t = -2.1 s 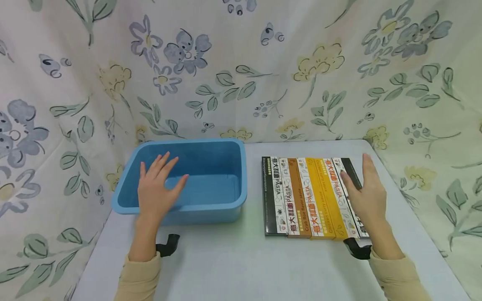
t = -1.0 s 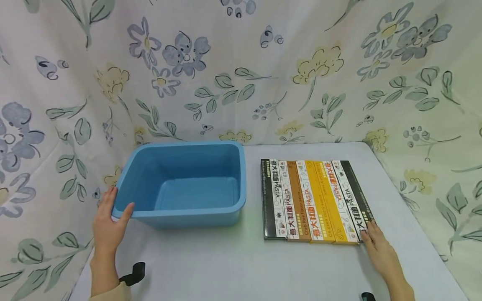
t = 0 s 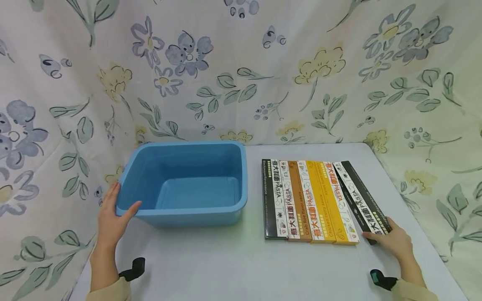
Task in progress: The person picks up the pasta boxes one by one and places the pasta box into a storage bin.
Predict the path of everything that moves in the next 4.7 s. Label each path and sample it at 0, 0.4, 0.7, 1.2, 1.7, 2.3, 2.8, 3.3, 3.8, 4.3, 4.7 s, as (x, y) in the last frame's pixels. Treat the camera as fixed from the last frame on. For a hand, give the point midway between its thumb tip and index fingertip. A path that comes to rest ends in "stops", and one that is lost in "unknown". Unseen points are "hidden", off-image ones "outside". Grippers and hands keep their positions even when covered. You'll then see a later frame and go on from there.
black and white pasta box: (361, 198) (362, 197) (362, 196) (363, 186) (362, 180) (357, 177) (346, 174) (338, 175) (321, 180) (305, 182) (290, 185)
right hand: (380, 226) (381, 226) (382, 224) (384, 217) (384, 211) (381, 207) (369, 205) (362, 203) (348, 205) (336, 204) (324, 202)

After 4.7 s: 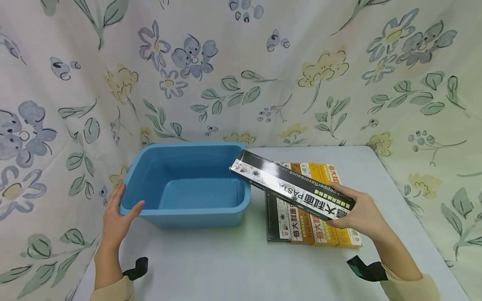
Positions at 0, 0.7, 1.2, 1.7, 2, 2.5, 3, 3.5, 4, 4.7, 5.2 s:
black and white pasta box: (293, 186) (273, 183) (254, 179) (234, 179) (223, 180) (210, 184) (200, 193) (187, 194) (186, 195) (198, 202) (199, 202)
right hand: (327, 204) (308, 196) (290, 187) (269, 183) (255, 182) (235, 178) (210, 186) (194, 188) (193, 189) (200, 195) (198, 188)

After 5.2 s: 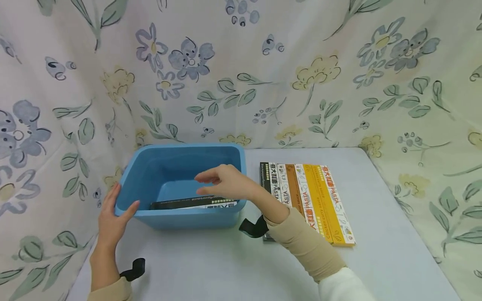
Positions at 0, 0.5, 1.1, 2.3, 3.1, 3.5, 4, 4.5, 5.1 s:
yellow and white pasta box: (332, 203) (332, 203) (332, 203) (330, 197) (330, 197) (330, 196) (333, 192) (335, 182) (333, 173)
right hand: (196, 187) (241, 200) (331, 223) (348, 232) (348, 229) (349, 228) (355, 223) (358, 214) (358, 206)

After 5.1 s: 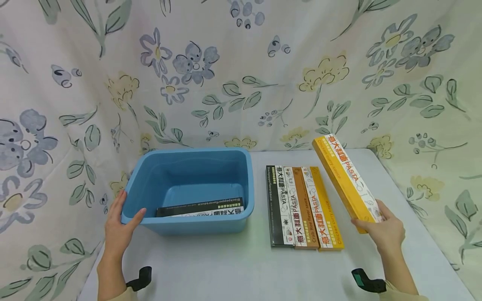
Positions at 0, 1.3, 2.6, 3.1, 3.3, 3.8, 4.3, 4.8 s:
yellow and white pasta box: (347, 181) (312, 170) (254, 162) (239, 169) (235, 171) (224, 172) (217, 178) (215, 182)
right hand: (370, 210) (335, 198) (287, 180) (275, 178) (270, 177) (256, 171) (237, 171) (231, 177)

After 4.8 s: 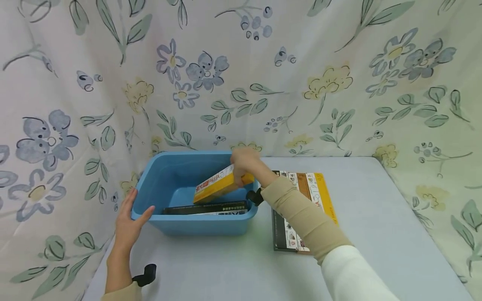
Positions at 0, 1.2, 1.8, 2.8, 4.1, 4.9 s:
yellow and white pasta box: (221, 183) (196, 183) (194, 186) (201, 195) (207, 195) (207, 195)
right hand: (237, 179) (209, 180) (208, 180) (209, 178) (268, 164) (325, 220)

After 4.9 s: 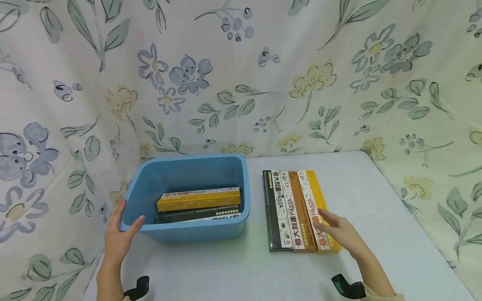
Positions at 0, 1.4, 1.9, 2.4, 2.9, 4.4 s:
yellow and white pasta box: (317, 208) (317, 208) (319, 212) (323, 215) (322, 213) (326, 214)
right hand: (317, 217) (326, 240) (328, 245) (334, 249) (330, 245) (339, 239)

